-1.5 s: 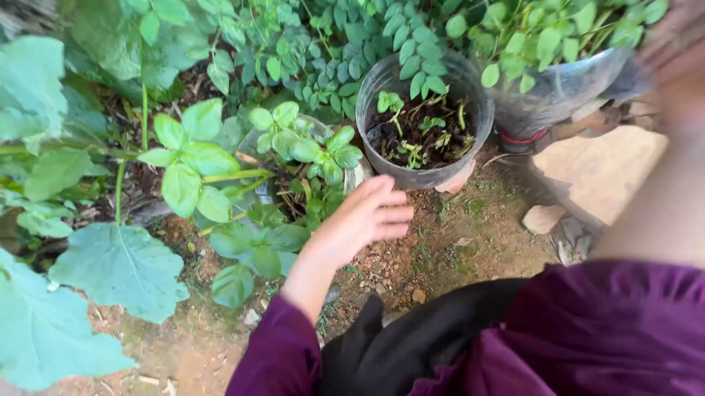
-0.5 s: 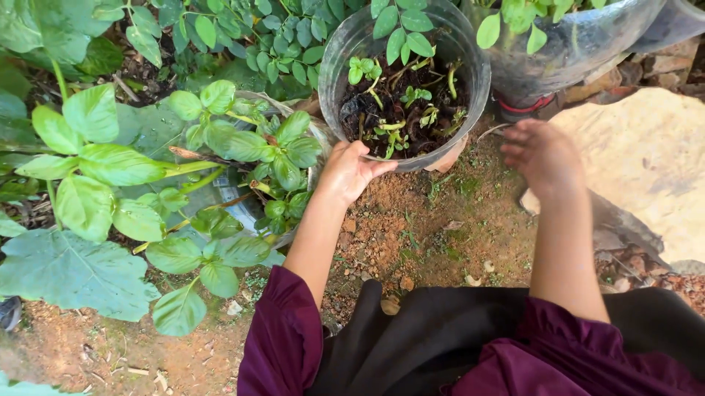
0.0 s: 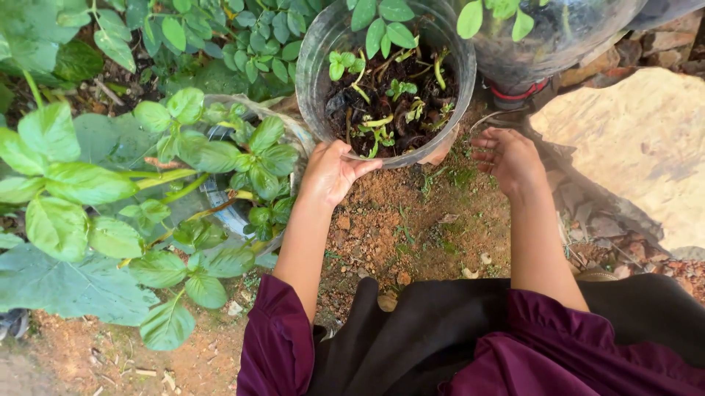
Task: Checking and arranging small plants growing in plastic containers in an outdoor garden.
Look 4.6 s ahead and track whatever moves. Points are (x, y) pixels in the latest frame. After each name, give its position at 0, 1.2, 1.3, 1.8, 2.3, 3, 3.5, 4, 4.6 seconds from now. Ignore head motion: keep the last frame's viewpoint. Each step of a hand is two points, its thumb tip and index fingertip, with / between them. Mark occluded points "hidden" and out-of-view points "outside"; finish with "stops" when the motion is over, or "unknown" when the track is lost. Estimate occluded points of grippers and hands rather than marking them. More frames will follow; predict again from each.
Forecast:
clear plastic pot with small cuttings: (386, 82) (401, 83) (401, 83) (402, 95) stops
left hand: (346, 143)/(346, 147) (358, 128)/(339, 133) (364, 128)/(339, 128) (387, 256)/(386, 244) (319, 250)/(314, 239) (353, 249)/(319, 233) (315, 217)/(298, 207) (315, 222)/(297, 210) (400, 224)/(369, 215)
right hand: (494, 130)/(486, 133) (453, 158)/(452, 142) (451, 159)/(450, 142) (422, 178)/(425, 178) (395, 200)/(401, 194) (401, 196)/(406, 189) (401, 196)/(407, 190) (395, 198)/(403, 189) (430, 180)/(438, 174)

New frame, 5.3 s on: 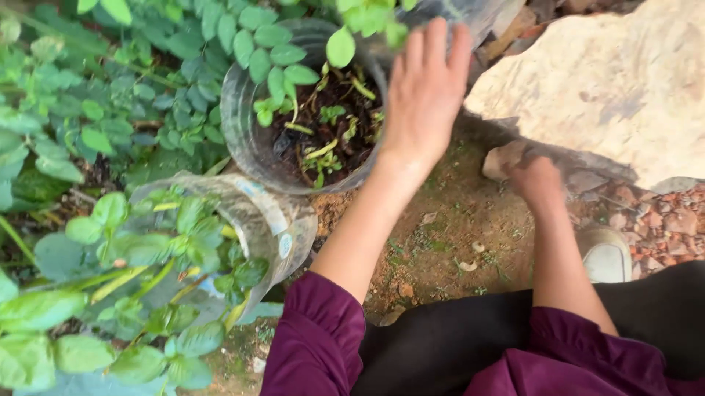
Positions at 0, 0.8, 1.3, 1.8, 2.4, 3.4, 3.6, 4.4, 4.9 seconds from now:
cut plastic bottle planter with leafy plant: (441, 17) (441, 17) (441, 17) (441, 17) (441, 17) (441, 17) (441, 17) outside outside
left hand: (438, 74)/(448, 28) (425, 59)/(407, 30) (420, 67)/(404, 32) (435, 67)/outside (439, 74)/(418, 6) (425, 78)/(408, 17) (422, 81)/(405, 21) (455, 32)/(446, 56) (455, 45)/(461, 53)
right hand: (503, 165)/(518, 174) (461, 129)/(476, 146) (462, 127)/(475, 143) (461, 129)/(472, 150) (454, 127)/(468, 144) (500, 133)/(514, 145) (498, 138)/(537, 133) outside (509, 1)/outside

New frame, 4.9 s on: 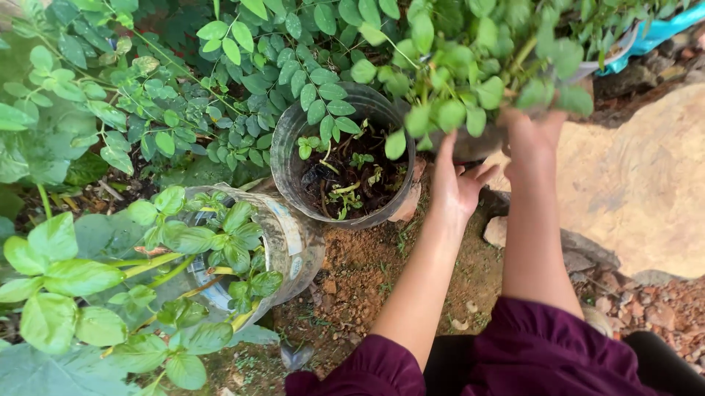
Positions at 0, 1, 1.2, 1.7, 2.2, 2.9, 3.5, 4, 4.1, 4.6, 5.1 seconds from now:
cut plastic bottle planter with leafy plant: (485, 88) (491, 125) (493, 119) (487, 101) (480, 93) (477, 85) (468, 71) stops
left hand: (455, 134)/(462, 139) (488, 131)/(492, 133) (483, 134)/(490, 129) (483, 142)/(491, 136) (489, 145)/(495, 139) (480, 138)/(487, 131) (519, 140)/(515, 135) (309, 98)/(299, 63) (295, 118)/(277, 83) (286, 153)/(273, 126) (290, 161)/(271, 135)
right hand: (504, 109)/(550, 85) (530, 118)/(553, 93) (527, 126)/(559, 92) (525, 134)/(566, 84) (515, 126)/(552, 79) (528, 120)/(562, 86) (530, 118)/(535, 105) (525, 126)/(516, 122) (517, 129)/(510, 123) (497, 145)/(490, 140) (470, 152)/(468, 150)

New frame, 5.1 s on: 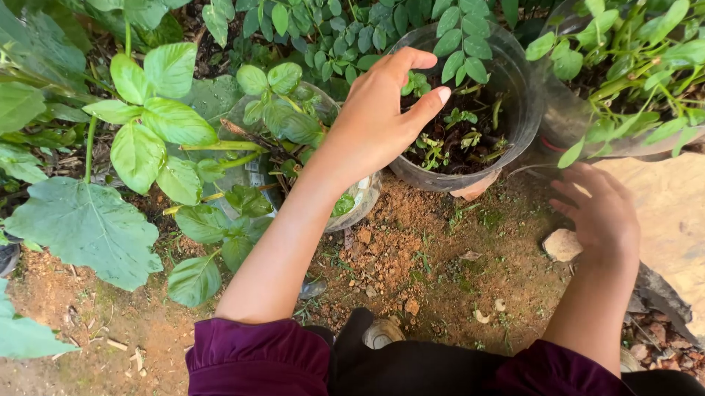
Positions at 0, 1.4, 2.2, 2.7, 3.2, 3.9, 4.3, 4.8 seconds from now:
left hand: (446, 94)/(429, 59) (353, 227)/(308, 212) (359, 218)/(334, 200) (371, 224)/(338, 206) (404, 254)/(365, 240) (415, 206)/(416, 176) (400, 173)/(412, 154) (408, 171)/(416, 165)
right hand: (590, 165)/(580, 163) (517, 161)/(521, 169) (544, 173)/(551, 176) unknown

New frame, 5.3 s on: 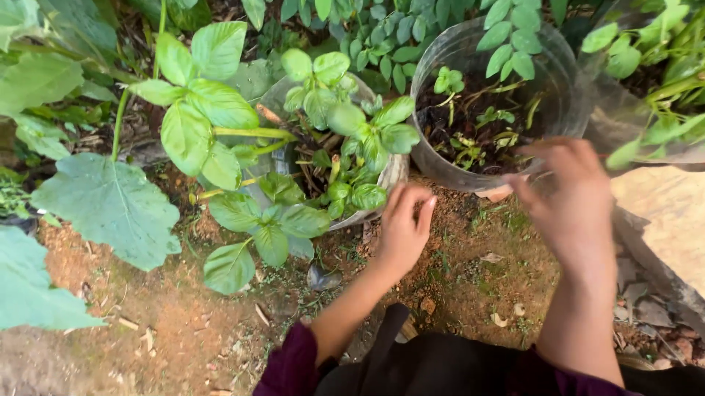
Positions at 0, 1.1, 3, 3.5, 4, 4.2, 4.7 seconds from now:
left hand: (438, 201)/(433, 194) (383, 215)/(340, 216) unknown
right hand: (510, 178)/(532, 153) (503, 185)/(499, 182) (518, 150)/(525, 144) (516, 157)/(527, 144) (562, 171)/(575, 159) (573, 176)/(584, 166) outside/(701, 180)

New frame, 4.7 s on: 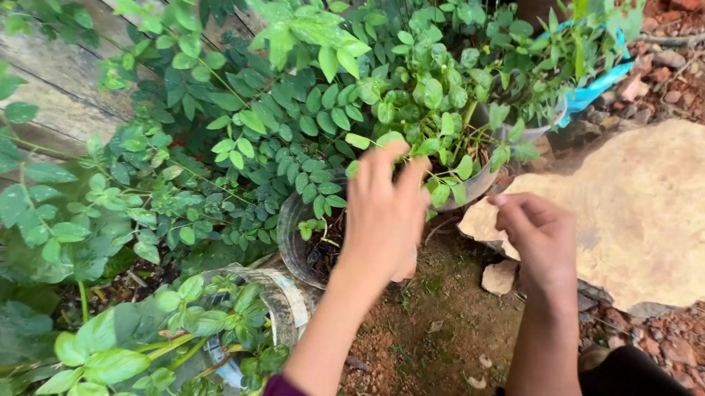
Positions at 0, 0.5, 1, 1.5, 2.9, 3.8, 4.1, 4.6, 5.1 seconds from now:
small gray pot with narrow-leaved plant: (529, 110) (529, 110) (529, 110) (529, 110) (529, 110) (571, 155) (564, 157) (556, 146) (575, 144)
left hand: (428, 203)/(422, 173) (408, 175)/(415, 165) (407, 179)/(415, 178) (404, 174)/(412, 171) (578, 91)/(596, 65) (586, 175)/(525, 152) (559, 182)/(523, 157) (552, 173)/(541, 161) (489, 188)/(469, 165)
right hand: (493, 206)/(486, 205) (527, 200)/(518, 203) (527, 199)/(518, 200) (523, 180)/(543, 160) unknown

